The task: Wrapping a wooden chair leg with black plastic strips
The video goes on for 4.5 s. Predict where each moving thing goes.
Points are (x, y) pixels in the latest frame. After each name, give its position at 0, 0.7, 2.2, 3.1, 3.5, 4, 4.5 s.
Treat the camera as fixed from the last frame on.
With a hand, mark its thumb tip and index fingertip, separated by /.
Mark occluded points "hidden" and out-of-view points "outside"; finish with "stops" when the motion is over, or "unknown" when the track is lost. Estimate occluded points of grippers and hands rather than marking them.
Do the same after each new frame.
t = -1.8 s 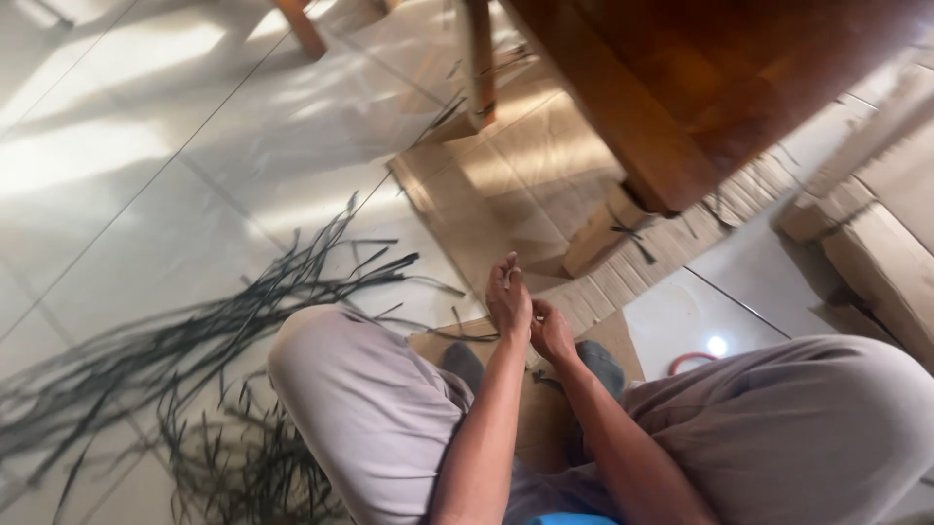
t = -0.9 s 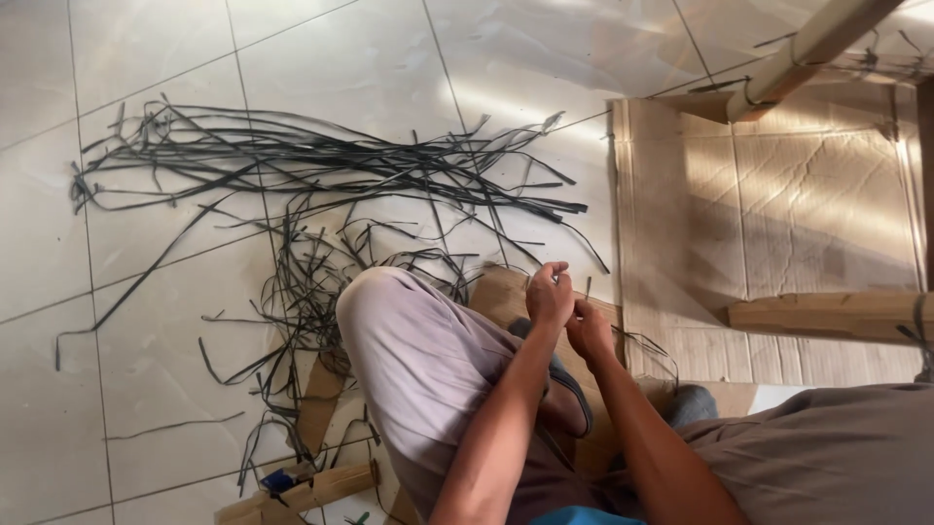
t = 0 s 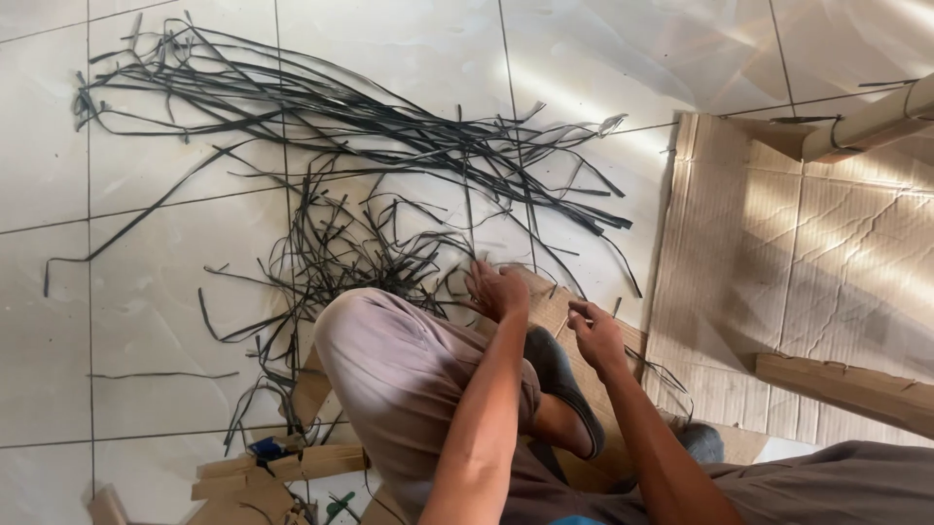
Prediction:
short black plastic strip: (613, 314) (644, 318) (866, 344) (899, 468) (932, 489) outside outside
tangle of black plastic strips: (420, 265) (558, 257) (578, 282) stops
left hand: (499, 270)/(481, 259) (616, 331)/(626, 310) (654, 320)/(650, 307) (918, 451)/(901, 446) (933, 444)/(912, 399) outside outside
right hand: (572, 317)/(569, 305) (662, 318)/(660, 314) (860, 347)/(855, 350) (916, 468)/(907, 464) (932, 509)/(911, 505) outside outside

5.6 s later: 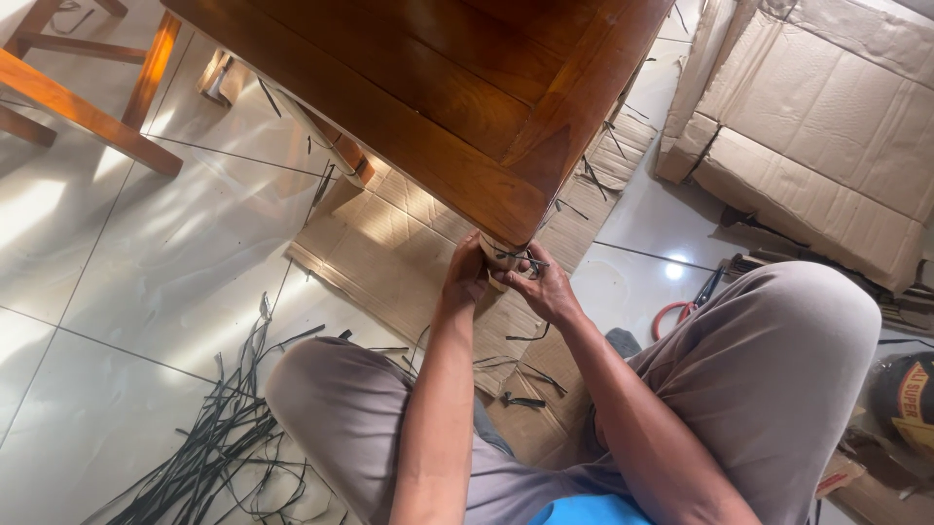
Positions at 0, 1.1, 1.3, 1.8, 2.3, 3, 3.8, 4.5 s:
short black plastic strip: (514, 258) (530, 258) (508, 279) (503, 278) (501, 279) stops
left hand: (489, 224)/(498, 225) (487, 284)/(483, 290) (510, 284)/(507, 287) (512, 277)/(511, 281) (514, 281)/(512, 283) (508, 297)/(509, 289) (503, 284)/(505, 287) (479, 269)/(497, 275)
right hand: (488, 278)/(508, 245) (544, 275)/(541, 268) (529, 282)/(526, 276) (511, 303)/(507, 295) (501, 311)/(499, 306) (500, 279)/(504, 274) (516, 295)/(508, 279) (507, 283)/(506, 280)

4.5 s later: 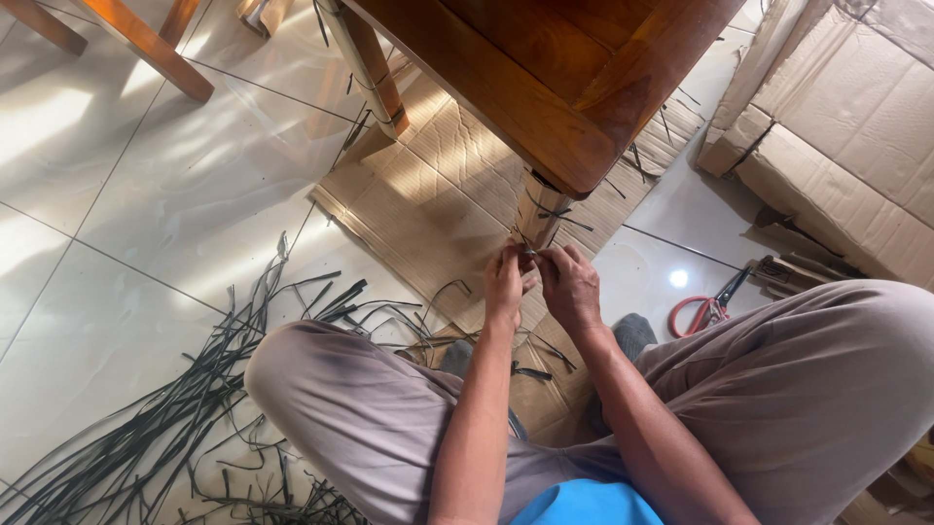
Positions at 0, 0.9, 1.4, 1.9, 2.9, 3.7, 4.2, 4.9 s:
left hand: (511, 242)/(527, 251) (530, 258)/(533, 250) (516, 250)/(515, 251) (514, 251)/(514, 249) (517, 246)/(522, 252) (513, 246)/(527, 240) (511, 250)/(521, 244) (514, 239)/(528, 239)
right hand: (538, 259)/(538, 256) (537, 258)/(536, 252) (548, 258)/(550, 251) (572, 230)/(577, 236) (573, 203)/(572, 210) (560, 232)/(559, 234) (552, 249)/(552, 243) (536, 252)/(537, 245)

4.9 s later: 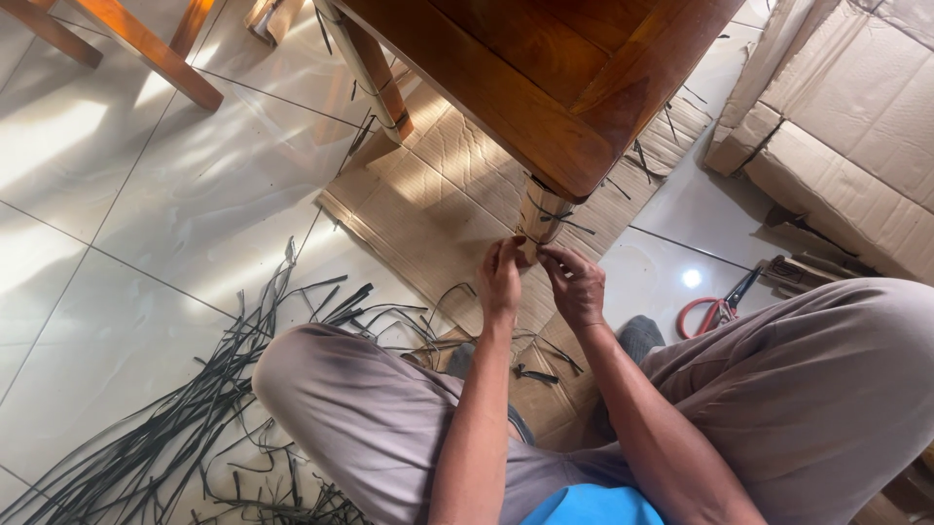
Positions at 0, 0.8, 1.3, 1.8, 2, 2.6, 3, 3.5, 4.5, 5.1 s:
right hand: (538, 257)/(539, 250) (542, 255)/(539, 249) (539, 247)/(543, 246) (538, 249)/(543, 245) (540, 248)/(545, 244) (536, 256)/(535, 244) (531, 252)/(537, 242) (533, 251)/(535, 243) (553, 250)/(556, 245) (556, 247)/(557, 252)

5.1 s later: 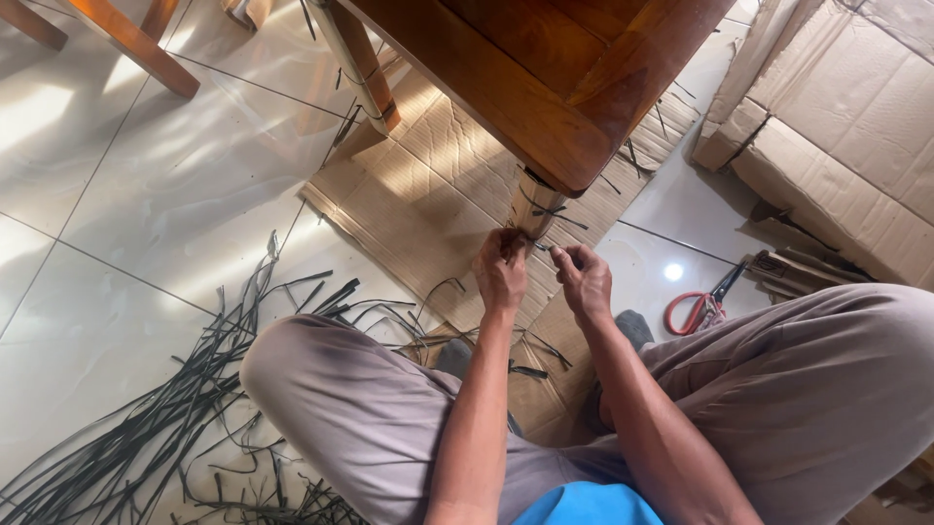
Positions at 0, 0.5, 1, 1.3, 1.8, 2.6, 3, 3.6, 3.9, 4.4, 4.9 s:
thin curved black plastic strip: (442, 281) (442, 281) (442, 281) (442, 281) (442, 281) (442, 281) (442, 281) (425, 290) (418, 284) (435, 297) (418, 349)
left hand: (523, 238)/(522, 240) (526, 240)/(525, 238) (551, 242)/(527, 230) (544, 240)/(521, 233) (497, 245)/(494, 244) (492, 297)/(493, 298) (455, 326)/(441, 321) (424, 305)/(422, 297) (418, 299)/(413, 290) (437, 307)/(430, 300) (406, 352)/(403, 349)
right hand: (553, 249)/(554, 254) (561, 248)/(561, 259) (556, 255)/(557, 265) (532, 298)/(532, 292) (527, 309)/(520, 302) (537, 344)/(539, 338) (519, 333)/(522, 334) (491, 328)/(480, 322) (482, 319)/(474, 310) (446, 325)/(448, 320) (421, 356)/(423, 350)

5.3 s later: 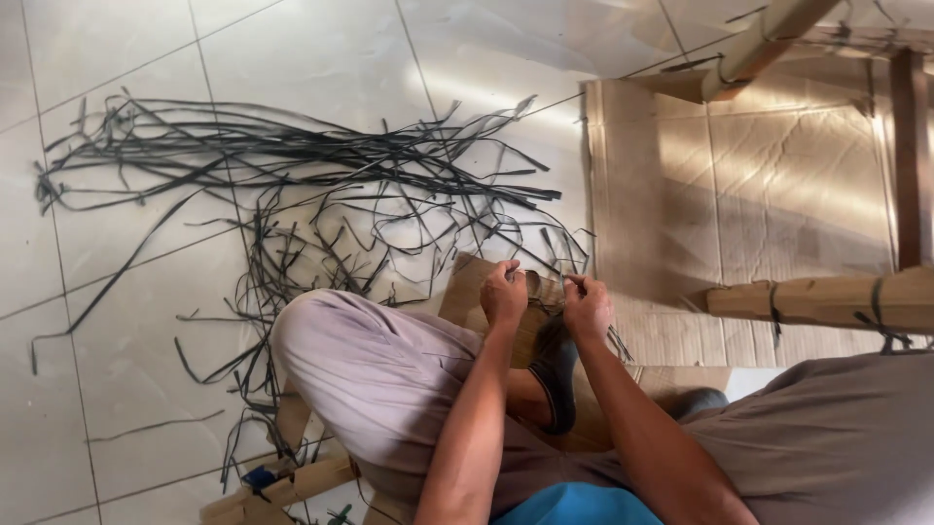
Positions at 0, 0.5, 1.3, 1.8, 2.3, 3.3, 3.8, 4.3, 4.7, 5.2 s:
thin curved black plastic strip: (552, 273) (570, 274) (568, 241) (655, 267) (707, 301) (836, 374) (759, 329) (760, 330) (760, 331) (752, 335)
left hand: (519, 272)/(520, 264) (447, 255)/(440, 249) (554, 240)/(550, 239) (663, 274)/(657, 273) (721, 283)/(717, 286) (802, 276)/(795, 271) (793, 273)/(800, 285) (801, 290)/(813, 292) (783, 260)/(782, 263) (762, 308)/(749, 305)
right hand: (567, 284)/(567, 280) (552, 281)/(553, 278) (580, 245)/(575, 241) (697, 256)/(687, 256) (732, 317)/(725, 327) (856, 383)/(841, 384) (819, 321)/(808, 332) (838, 336)/(836, 342) (813, 337)/(825, 348) (775, 344)/(772, 344)

